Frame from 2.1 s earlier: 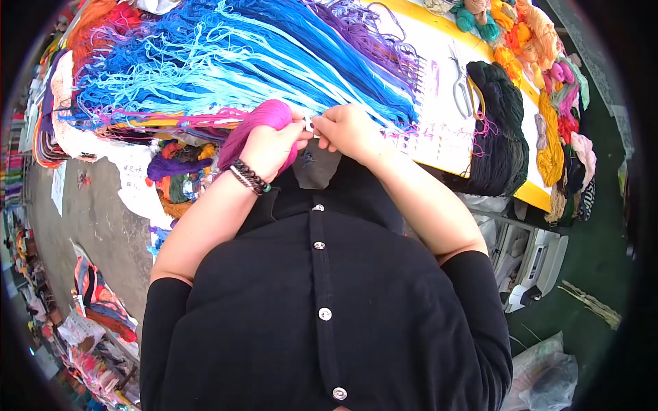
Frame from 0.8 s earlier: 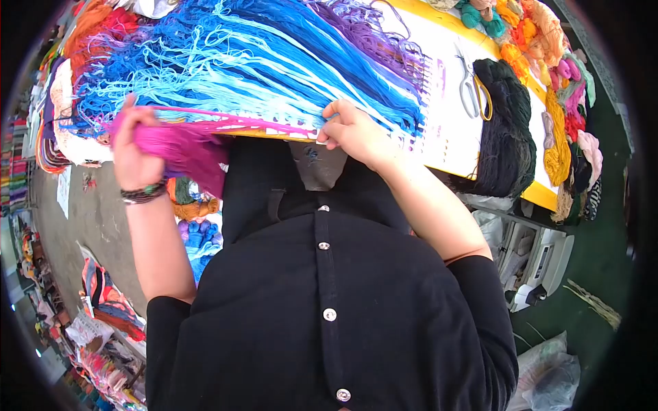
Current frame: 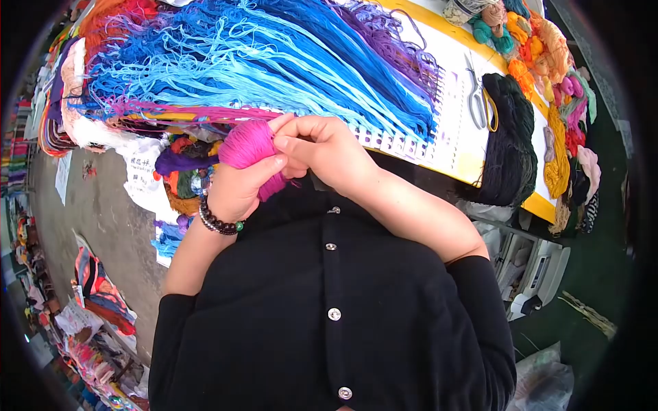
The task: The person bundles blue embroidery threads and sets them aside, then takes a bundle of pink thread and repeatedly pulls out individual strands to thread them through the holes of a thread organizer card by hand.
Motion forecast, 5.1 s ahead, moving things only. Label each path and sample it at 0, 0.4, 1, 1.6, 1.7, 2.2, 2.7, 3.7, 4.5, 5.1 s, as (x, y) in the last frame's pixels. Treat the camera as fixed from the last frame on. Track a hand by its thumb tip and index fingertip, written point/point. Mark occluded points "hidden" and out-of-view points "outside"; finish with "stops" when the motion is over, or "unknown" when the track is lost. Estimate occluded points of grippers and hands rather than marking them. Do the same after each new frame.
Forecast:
pink thread bundle: (250, 149) (224, 158) (289, 135) (295, 124) (293, 122) (305, 124) (173, 131) (223, 156) (309, 125) (303, 120)
white organizer card with blue threads: (355, 136) (355, 136) (351, 133) (346, 129) (346, 129) (354, 130) (339, 131) (358, 136) stops
pink thread strand: hidden (310, 147) (479, 166) (466, 165) (466, 164) (456, 173) (245, 113) hidden hidden hidden
pink thread strand: hidden hidden hidden hidden hidden hidden hidden (353, 134) (476, 158) (472, 157)
left hand: (282, 153)/(285, 117) (233, 150)/(244, 128) (324, 135)/(334, 130) (344, 133)/(338, 122) (339, 132)/(335, 120) (352, 139)/(355, 117) (135, 97)/(142, 83) (220, 143)/(236, 114) (347, 126)/(351, 124) (351, 132)/(345, 118)
right hand: (280, 141)/(277, 151) (420, 120)/(407, 119) (362, 137)/(360, 145) (353, 132)/(354, 144) (353, 133)/(356, 140) (366, 128)/(362, 124) (354, 136)/(355, 129) (474, 114)/(456, 109) (370, 137)/(367, 147) (371, 132)/(368, 143)

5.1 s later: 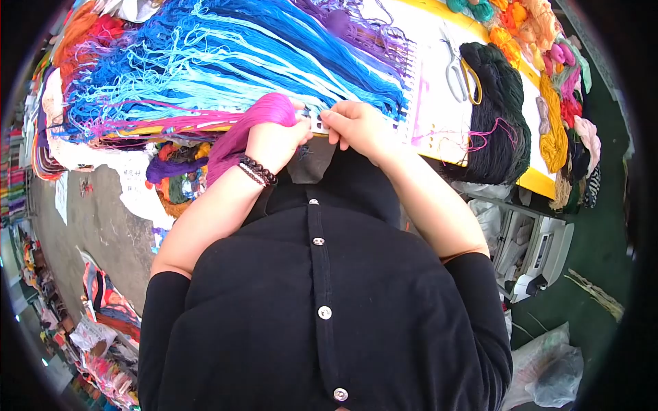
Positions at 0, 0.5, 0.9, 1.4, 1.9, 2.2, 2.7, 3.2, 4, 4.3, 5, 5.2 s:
pink thread bundle: (257, 117) (259, 118) (254, 117) (253, 120) (247, 115) (243, 114) (147, 154) (154, 122) (136, 98) (152, 149) (209, 152) (200, 158)
white organizer card with blue threads: (314, 122) (312, 121) (311, 121) (307, 123) (307, 124) (305, 123) (295, 120) (283, 118) (305, 119) (307, 119) (254, 120) (254, 120)
pink thread strand: (447, 134) (447, 133) (445, 134) (442, 134) (430, 142) (397, 141) (211, 115) hidden hidden hidden hidden hidden
left hand: (308, 121)/(303, 108) (305, 123)/(299, 104) (301, 123)/(296, 105) (305, 125)/(301, 109) (301, 109)/(303, 100) (286, 117)/(288, 98) (113, 126)/(119, 111) (152, 90)/(153, 76) (152, 81)/(153, 72) (138, 127)/(139, 109) (245, 156)/(251, 117) (236, 161)/(245, 128)
right hand: (328, 119)/(327, 131) (328, 124)/(324, 135) (319, 125)/(319, 136) (319, 125)/(320, 137) (325, 119)/(321, 114) (324, 121)/(320, 117) (308, 129)/(309, 118) (335, 75)/(343, 48) (317, 65)/(330, 38) (321, 65)/(335, 39) (234, 146)/(234, 157) (238, 142)/(232, 151)

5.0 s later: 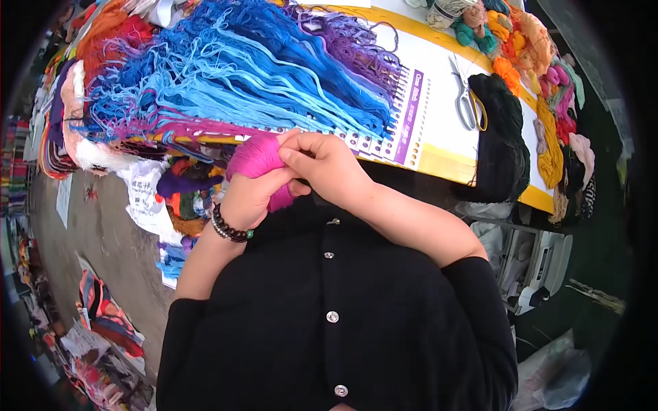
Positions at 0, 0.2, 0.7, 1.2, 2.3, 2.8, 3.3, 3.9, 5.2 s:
pink thread bundle: (257, 159) (248, 165) (198, 178) (266, 137) (269, 128) (188, 138) (237, 150) (253, 154) (279, 129)
white organizer card with blue threads: (334, 136) (334, 136) (334, 136) (315, 137) (322, 135) (311, 137) hidden hidden (324, 138)
pink thread strand: hidden (279, 157) (314, 155) (437, 150) (422, 156) (246, 119) hidden hidden hidden
left hand: (294, 166)/(298, 132) (284, 170)/(292, 141) (171, 162)/(173, 135) (294, 135)/(300, 132) (313, 128)/(312, 119) (173, 109)/(175, 90) (268, 155)/(272, 119) (288, 161)/(290, 126) (311, 128)/(313, 127)
right hand: (283, 156)/(280, 167) (287, 152)/(280, 161) (512, 103)/(503, 97) (326, 139)/(328, 144) (336, 131)/(332, 125) (328, 138)/(328, 131) (271, 141)/(268, 150) (281, 147)/(279, 158) (335, 136)/(337, 146)

